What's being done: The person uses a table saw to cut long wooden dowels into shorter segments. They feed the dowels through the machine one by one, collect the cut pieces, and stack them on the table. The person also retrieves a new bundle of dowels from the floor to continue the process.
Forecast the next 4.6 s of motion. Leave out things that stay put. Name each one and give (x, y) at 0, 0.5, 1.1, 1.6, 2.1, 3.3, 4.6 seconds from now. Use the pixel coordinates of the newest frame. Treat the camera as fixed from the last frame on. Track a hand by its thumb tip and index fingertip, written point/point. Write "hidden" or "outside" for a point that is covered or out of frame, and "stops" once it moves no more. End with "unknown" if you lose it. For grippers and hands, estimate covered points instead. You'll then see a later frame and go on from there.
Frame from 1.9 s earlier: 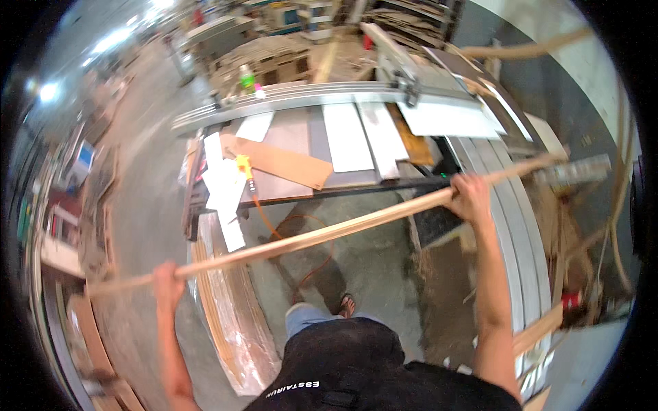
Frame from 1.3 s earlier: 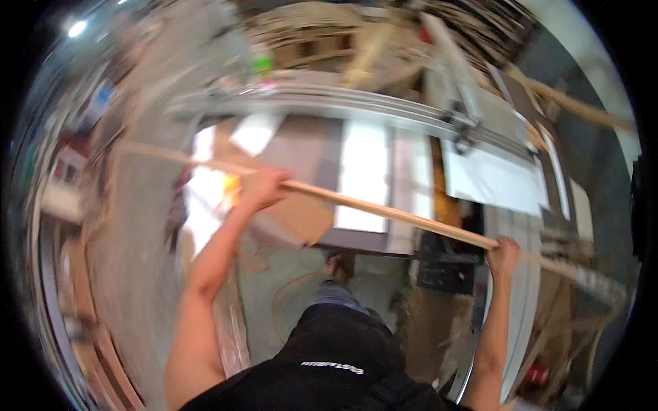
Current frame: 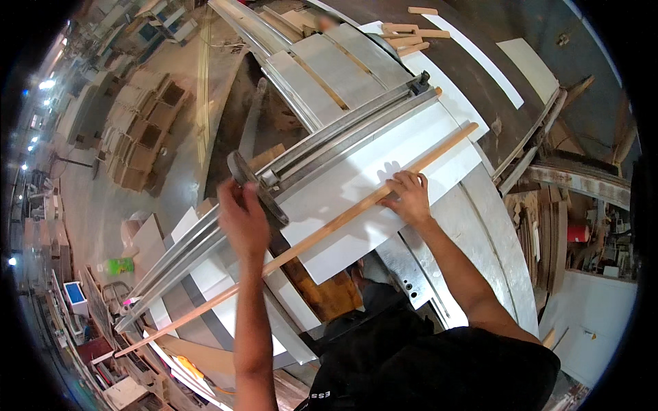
long wooden dowel: (286, 257) (285, 235) (268, 219) (274, 215) (284, 207) (296, 197) (285, 200)
metal flip stop: (257, 188) (257, 159) (246, 155) stops
sliding saw table with metal fence: (288, 231) (288, 231) (288, 231) (288, 231) (273, 235) (269, 234) (277, 231)
left hand: (250, 183)/(237, 180) (274, 150)/(246, 133) (315, 188)/(295, 161) (323, 187)/(301, 162) (326, 184)/(300, 161) (321, 181)/(298, 159) (322, 178)/(297, 158)
right hand: (381, 203)/(389, 182) (357, 195)/(365, 172) (360, 156)/(376, 137) (416, 116)/(419, 119) (415, 115)/(418, 119) (411, 115)/(414, 120) (410, 112)/(412, 116)

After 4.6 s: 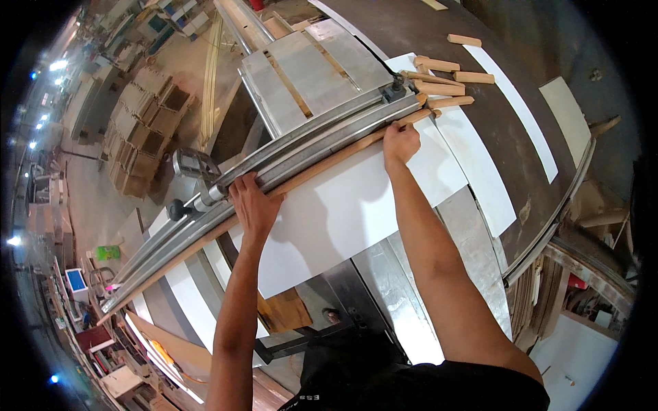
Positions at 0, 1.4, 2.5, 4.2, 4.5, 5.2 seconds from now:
long wooden dowel: (239, 218) (242, 268) (204, 301) hidden hidden (89, 88)
sliding saw table with metal fence: (242, 241) (228, 253) stops
left hand: (280, 196)/(253, 175) (249, 270)/(241, 263) (242, 294)/(206, 271) unknown
right hand: (396, 124)/(400, 129) (445, 176)/(457, 165) (500, 200)/(499, 193) unknown

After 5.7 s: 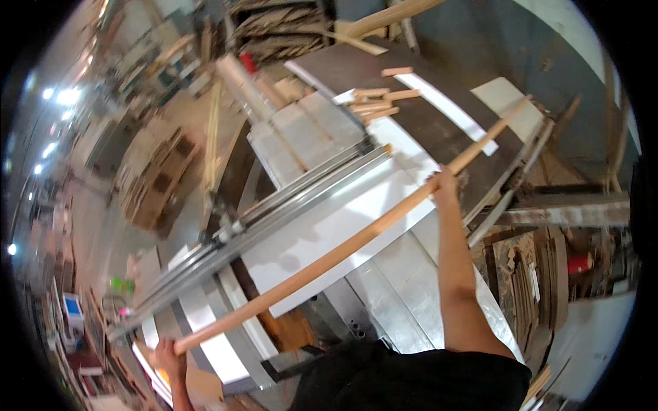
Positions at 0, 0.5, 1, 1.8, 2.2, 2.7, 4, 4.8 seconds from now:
long wooden dowel: (386, 221) (410, 195) (406, 169) (390, 163) (393, 160) (377, 167) (395, 156) (398, 156)
metal flip stop: (223, 214) (223, 214) (223, 208) (241, 255) (241, 246) stops
left hand: (179, 345)/(174, 346) (327, 251)/(314, 253) (216, 201)/(200, 199) (260, 275)/(255, 276) (318, 223)/(289, 193) (327, 212)/(305, 180) (326, 211)/(301, 175) (335, 206)/(316, 184)
right hand: (440, 164)/(438, 169) (403, 196)/(426, 190) (365, 185)/(387, 179) (346, 195)/(370, 182) (342, 198)/(369, 184) (376, 176)/(391, 174) (380, 171)/(384, 173) (383, 171)/(382, 177)

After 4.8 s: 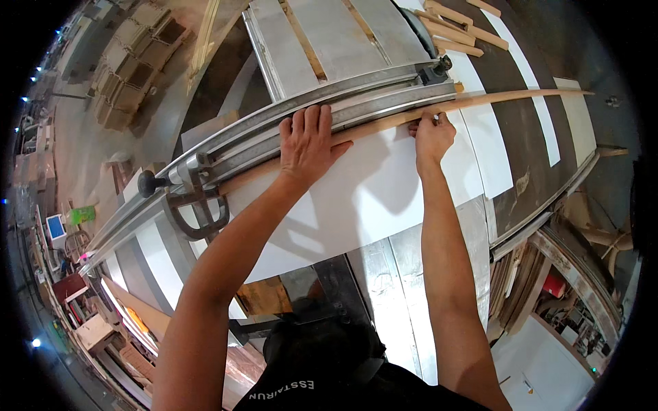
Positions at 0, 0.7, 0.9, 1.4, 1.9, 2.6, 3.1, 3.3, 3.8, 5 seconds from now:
left hand: (346, 144)/(325, 106) (390, 132)/(364, 102) (387, 129)/(360, 95) (388, 132)/(359, 94) (386, 133)/(360, 94) (387, 134)/(362, 96) stops
right hand: (427, 110)/(423, 117) (419, 109)/(419, 117) (434, 118)/(430, 118) (497, 102)/(497, 88) stops

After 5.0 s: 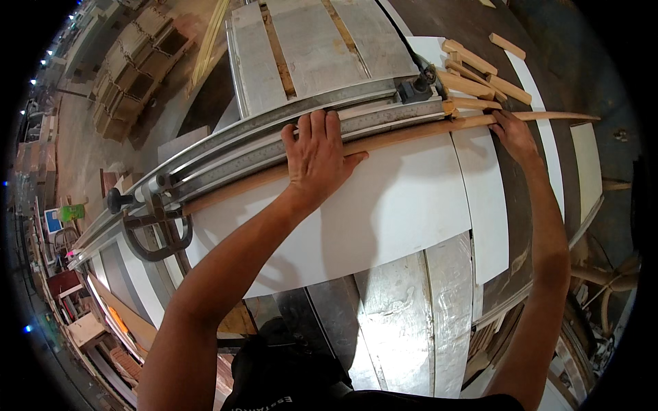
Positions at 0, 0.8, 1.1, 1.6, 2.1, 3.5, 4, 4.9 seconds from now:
long wooden dowel: (463, 123) (533, 124) (535, 128) (536, 143) (505, 183) (444, 238) (393, 271) (378, 264)
short wooden dowel segment: hidden (316, 160) (318, 160) (315, 160) (306, 162) (216, 308) (200, 289) (149, 311)
left hand: (363, 155)/(333, 121) (361, 156)/(333, 118) (358, 156)/(331, 117) (360, 155)/(332, 114) (344, 169)/(341, 133) (219, 318)/(210, 307) (206, 292)/(199, 284) (192, 316)/(185, 309)
right hand: (495, 126)/(495, 111) (497, 132)/(497, 118) (500, 138)/(501, 123) (509, 173)/(510, 155) (447, 243)/(449, 221) (393, 276)/(395, 259) (343, 297)/(340, 283) (334, 282)/(329, 266)

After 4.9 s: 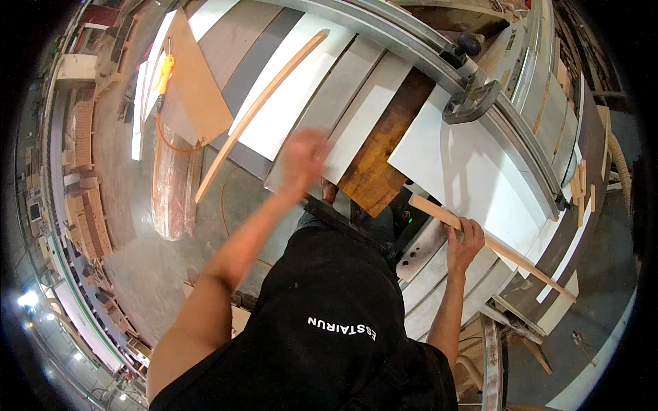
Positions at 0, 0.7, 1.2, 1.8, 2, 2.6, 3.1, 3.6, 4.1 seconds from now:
long wooden dowel: (493, 245) (518, 215) (538, 221) (543, 211) (544, 214) (527, 204) (538, 215) stops
sliding saw table with metal fence: (419, 111) (419, 111) (419, 111) (419, 111) (419, 111) (419, 111) (440, 121) stops
left hand: (329, 148)/(325, 135) (456, 143)/(447, 138) (463, 120)/(452, 116) (499, 165)/(523, 141) (499, 170)/(519, 146) (509, 183)/(529, 159) (522, 197)/(539, 174) stops
right hand: (450, 229)/(462, 220) (499, 206)/(513, 207) (502, 186)/(516, 189) (502, 171)/(514, 175) (519, 200)/(528, 200) (543, 242)/(550, 239) stops

